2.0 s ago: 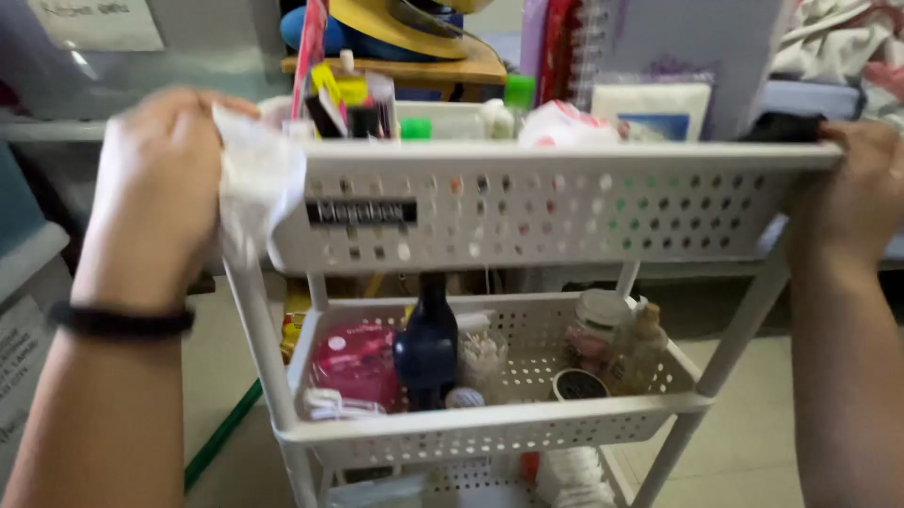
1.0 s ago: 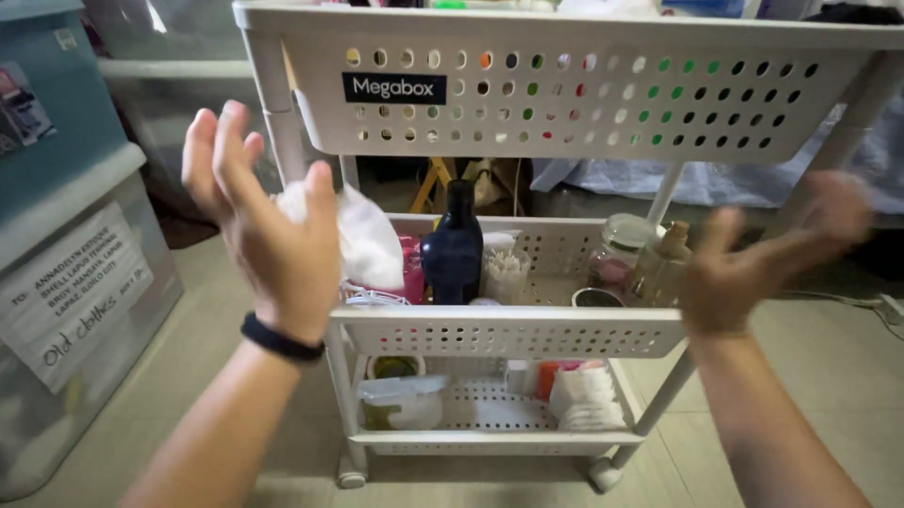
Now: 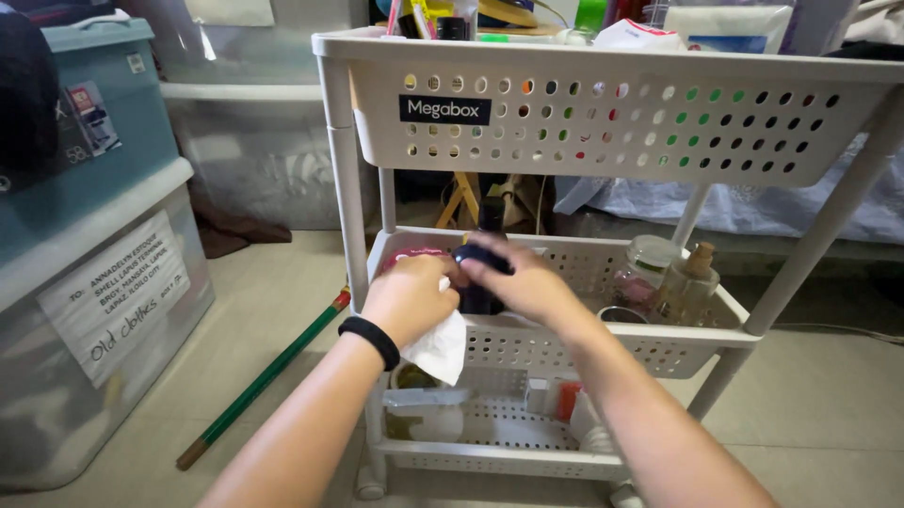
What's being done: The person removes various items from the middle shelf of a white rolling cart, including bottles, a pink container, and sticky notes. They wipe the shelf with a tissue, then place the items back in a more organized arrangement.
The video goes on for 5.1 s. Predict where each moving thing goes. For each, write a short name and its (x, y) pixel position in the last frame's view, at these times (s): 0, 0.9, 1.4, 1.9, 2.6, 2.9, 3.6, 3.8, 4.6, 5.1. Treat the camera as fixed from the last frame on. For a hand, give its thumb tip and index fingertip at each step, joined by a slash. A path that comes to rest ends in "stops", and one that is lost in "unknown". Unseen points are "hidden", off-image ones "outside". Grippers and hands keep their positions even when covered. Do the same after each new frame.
white tissue: (439, 346) (404, 350) (428, 362) (415, 360) (388, 356) (404, 330) (471, 333) (476, 332) (473, 352) (455, 286)
navy handheld fan: (480, 271) (554, 254) (524, 450) outside outside (495, 502) stops
round white plastic holder with hook: hidden hidden hidden hidden (423, 308) (453, 290) (595, 363) (723, 369) (793, 473) (776, 461)
left hand: (451, 297)/(459, 287) (409, 292)/(425, 275) (452, 303)/(455, 296) (434, 300)/(449, 294) (396, 287)/(400, 290) (409, 265)/(428, 260) (501, 296)/(504, 274) (505, 285)/(509, 280) (499, 296)/(506, 307) (438, 257)/(431, 246)
right hand: (466, 270)/(471, 235) (585, 246)/(611, 191) (531, 466)/(492, 391) outside/(503, 483) outside/(484, 485) (490, 502)/(485, 453) (601, 361)/(585, 307) (726, 339)/(688, 319) (814, 472)/(806, 499) outside

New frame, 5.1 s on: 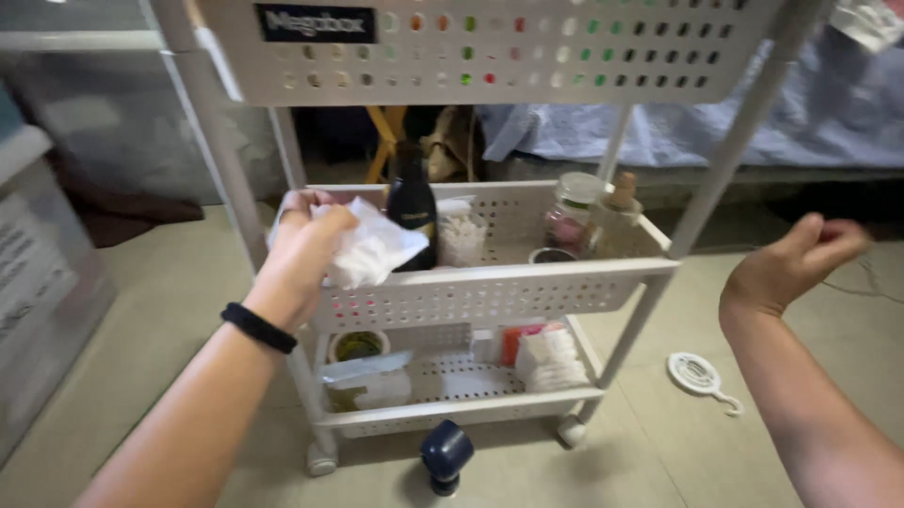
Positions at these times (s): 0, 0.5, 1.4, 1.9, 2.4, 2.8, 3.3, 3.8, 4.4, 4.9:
clear tub of cotton swabs: (462, 238) (462, 238) (467, 218) (640, 416) (666, 444) (649, 456) (612, 453) stops
black bottle: (410, 205) (410, 205) (410, 205) (410, 205) (410, 205) (410, 205) (410, 205) (401, 207) (448, 164) (504, 379)
left hand: (347, 215)/(340, 203) (350, 252)/(352, 236) (368, 257)/(364, 243) (370, 249)/(366, 241) (367, 253)/(364, 249) (366, 254)/(365, 249) (365, 252)/(365, 247) (366, 247)/(364, 246) (365, 245)/(364, 242) (373, 244)/(368, 243)
right hand: (813, 236)/(818, 237) (424, 220)/(450, 163) (480, 239)/(493, 172) (637, 406)/(612, 367) (656, 447)/(665, 403) (641, 463)/(665, 421) (495, 362)/(502, 374) (401, 225)/(420, 179) (482, 197)/(489, 149) (558, 372)/(530, 333)

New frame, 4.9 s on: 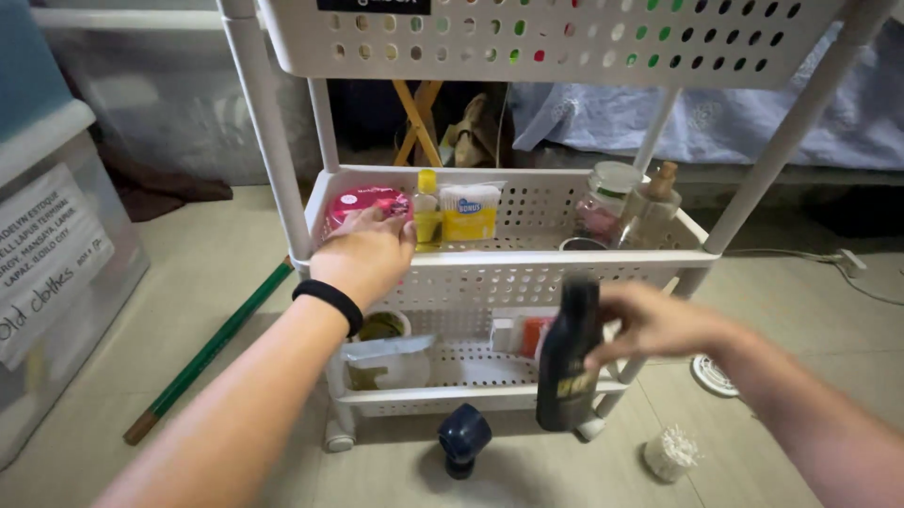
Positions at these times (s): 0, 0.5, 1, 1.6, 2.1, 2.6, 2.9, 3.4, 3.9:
black bottle: (569, 357) (617, 426) (674, 401) (619, 399) stops
yellow and white cotton bud packet: (469, 213) (469, 213) (469, 213) (469, 213) (469, 213) (457, 220) (465, 230) (546, 193) (663, 487)
left hand: (411, 227)/(404, 227) (411, 227)/(403, 230) (410, 228)/(398, 235) (414, 228)/(402, 232) (411, 229)/(397, 239) (404, 244)/(393, 239) (409, 236)/(394, 240) stops
right hand: (589, 365)/(562, 325) (627, 434)/(607, 395) (675, 419)/(680, 399) (667, 416)/(693, 429) (583, 353)/(572, 373) (458, 241)/(457, 188) (475, 243)/(476, 223) (580, 192)/(568, 192) (661, 469)/(664, 472)

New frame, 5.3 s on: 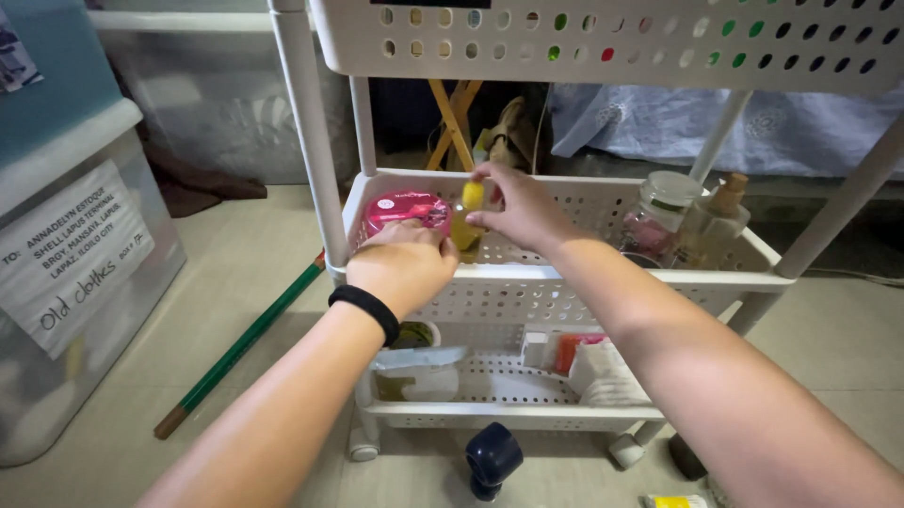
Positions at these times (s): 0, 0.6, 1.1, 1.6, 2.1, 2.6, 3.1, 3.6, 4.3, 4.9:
small yellow bottle: (468, 216) (619, 205) (621, 450) (625, 466) (618, 467) stops
round pink container: (407, 214) (407, 214) (407, 214) (407, 214) (407, 214) (407, 214) (415, 219) (431, 224) (431, 215) (479, 187)
folded white paper: hidden hidden hidden hidden hidden hidden hidden hidden (460, 179) (653, 346)
flat black oval pad: hidden (464, 223) (464, 223) (464, 223) (464, 223) (464, 223) (459, 228) (461, 221) (480, 210) (704, 319)
left hand: (449, 242)/(433, 245) (446, 251)/(436, 245) (449, 248)/(432, 251) (451, 245)/(433, 251) (448, 247)/(432, 247) (445, 242)/(429, 230) (444, 254)/(390, 210) (450, 255)/(403, 195) (462, 229)/(385, 187) (509, 251)/(445, 141)
right hand: (468, 226)/(475, 179) (691, 153)/(692, 150) (637, 440)/(636, 416) (649, 453)/(652, 440) (634, 464)/(635, 459) (459, 211)/(453, 189) (461, 245)/(453, 209) (455, 236)/(463, 212) (485, 203)/(493, 187) (710, 345)/(711, 345)

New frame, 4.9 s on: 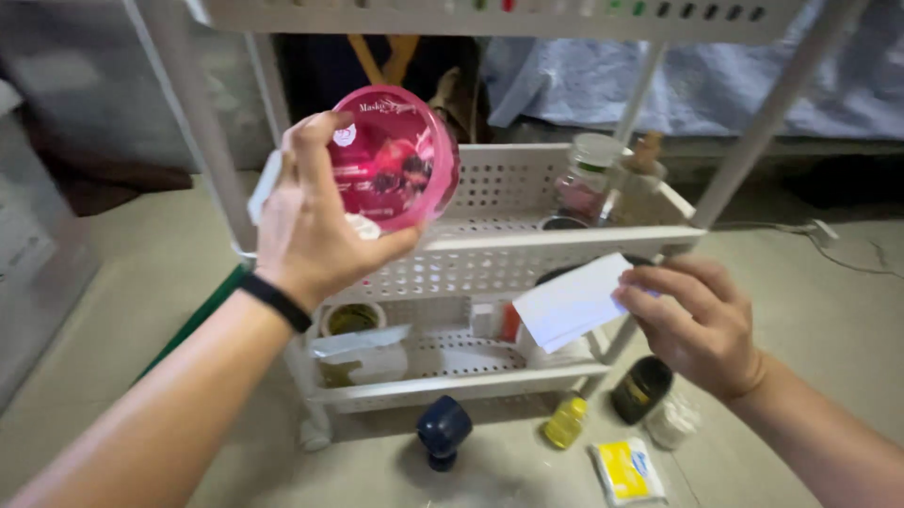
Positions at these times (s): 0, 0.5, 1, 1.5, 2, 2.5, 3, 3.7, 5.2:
white tissue: (362, 226) (544, 452) outside outside (590, 490) (551, 487) (546, 489) (558, 501) (418, 260)
round pink container: (388, 158) (586, 417) outside outside outside stops
folded white paper: (573, 302) (635, 393) (723, 462) (701, 463) (628, 438) (621, 428) (607, 433) (673, 489) hidden
flat black oval pad: (593, 267) (666, 442) (749, 499) outside outside outside outside outside hidden
left hand: (424, 221)/(341, 110) (577, 478)/(576, 366) outside/(602, 496) outside/(621, 498) (620, 445)/(618, 456) (577, 444)/(575, 450) (572, 441)/(571, 450) (590, 450)/(596, 458) (392, 179)/(410, 192)
right hand: (624, 295)/(622, 294) (659, 413)/(654, 422) (749, 501)/outside (730, 489)/(722, 491) (650, 483)/(654, 487) (671, 421)/(673, 431) (651, 426)/(649, 430) (678, 485)/(663, 461) (542, 285)/(543, 277)

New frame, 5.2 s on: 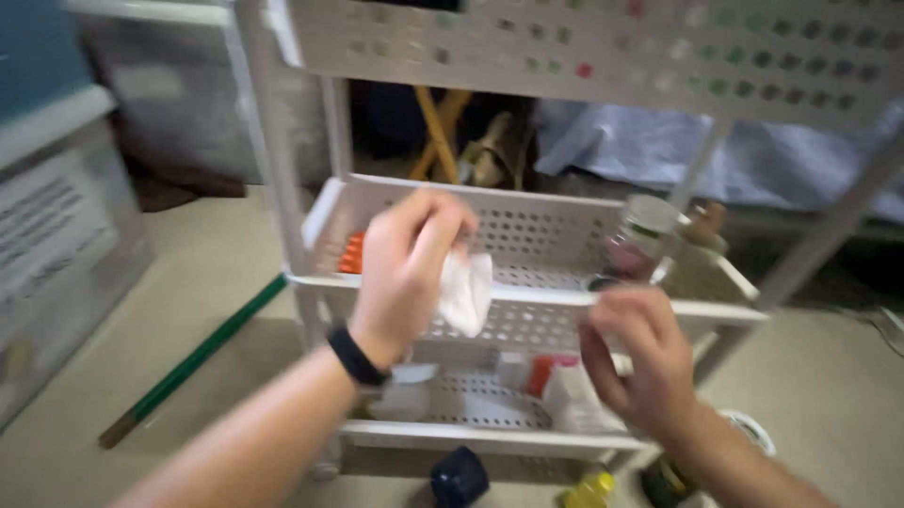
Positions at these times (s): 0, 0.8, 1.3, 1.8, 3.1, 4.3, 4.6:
white tissue: (465, 291) hidden hidden hidden hidden (432, 420) (392, 220)
stack of colorful sticky notes: (352, 254) (395, 247) (423, 243) (423, 250) (427, 307) outside hidden
small white packet: hidden hidden (478, 219) (481, 199) (545, 441) outside hidden
left hand: (450, 209)/(465, 223) (408, 232)/(404, 226) (418, 246)/(413, 238) (424, 246)/(421, 240) (433, 392)/(459, 258) (411, 351)/(419, 364) (322, 237)/(347, 216)
right hand: (587, 331)/(590, 324) (482, 271)/(494, 260) (470, 227)/(485, 205) (470, 195)/(490, 183) (546, 457)/(523, 422) (459, 459)/(447, 387) (423, 246)/(411, 216)

